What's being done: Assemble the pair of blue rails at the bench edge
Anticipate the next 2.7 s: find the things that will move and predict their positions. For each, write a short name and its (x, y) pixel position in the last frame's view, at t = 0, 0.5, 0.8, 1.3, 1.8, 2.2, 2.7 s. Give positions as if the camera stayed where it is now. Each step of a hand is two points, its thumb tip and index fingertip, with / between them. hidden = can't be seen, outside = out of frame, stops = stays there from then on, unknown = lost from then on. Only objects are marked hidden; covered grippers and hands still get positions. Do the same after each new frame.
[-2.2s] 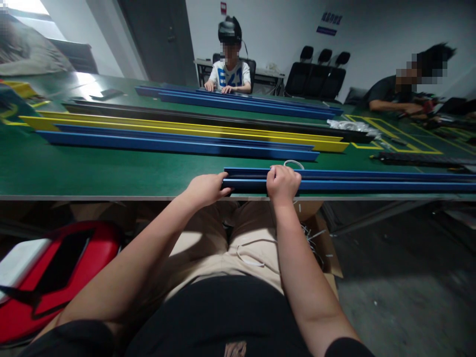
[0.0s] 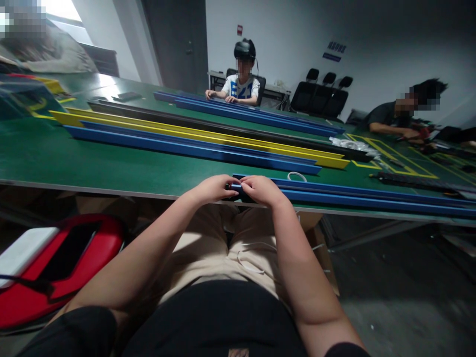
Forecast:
long blue double rail: (361, 198) (365, 200) (363, 200) (344, 199) (324, 198) (322, 197) (274, 190)
white tape backing strip: (240, 181) (270, 182) (290, 181) (287, 193) (301, 192) (290, 192) hidden
left hand: (238, 193)/(241, 185) (254, 190)/(253, 177) (276, 196)/(268, 180) (240, 193)/(236, 176) (241, 193)/(237, 175) (278, 199)/(266, 183) (222, 190)/(220, 171)
right hand: (242, 185)/(240, 191) (274, 180)/(270, 179) (296, 176)/(292, 174) (284, 197)/(284, 192) (306, 169)/(301, 177) (290, 198)/(289, 192) unknown

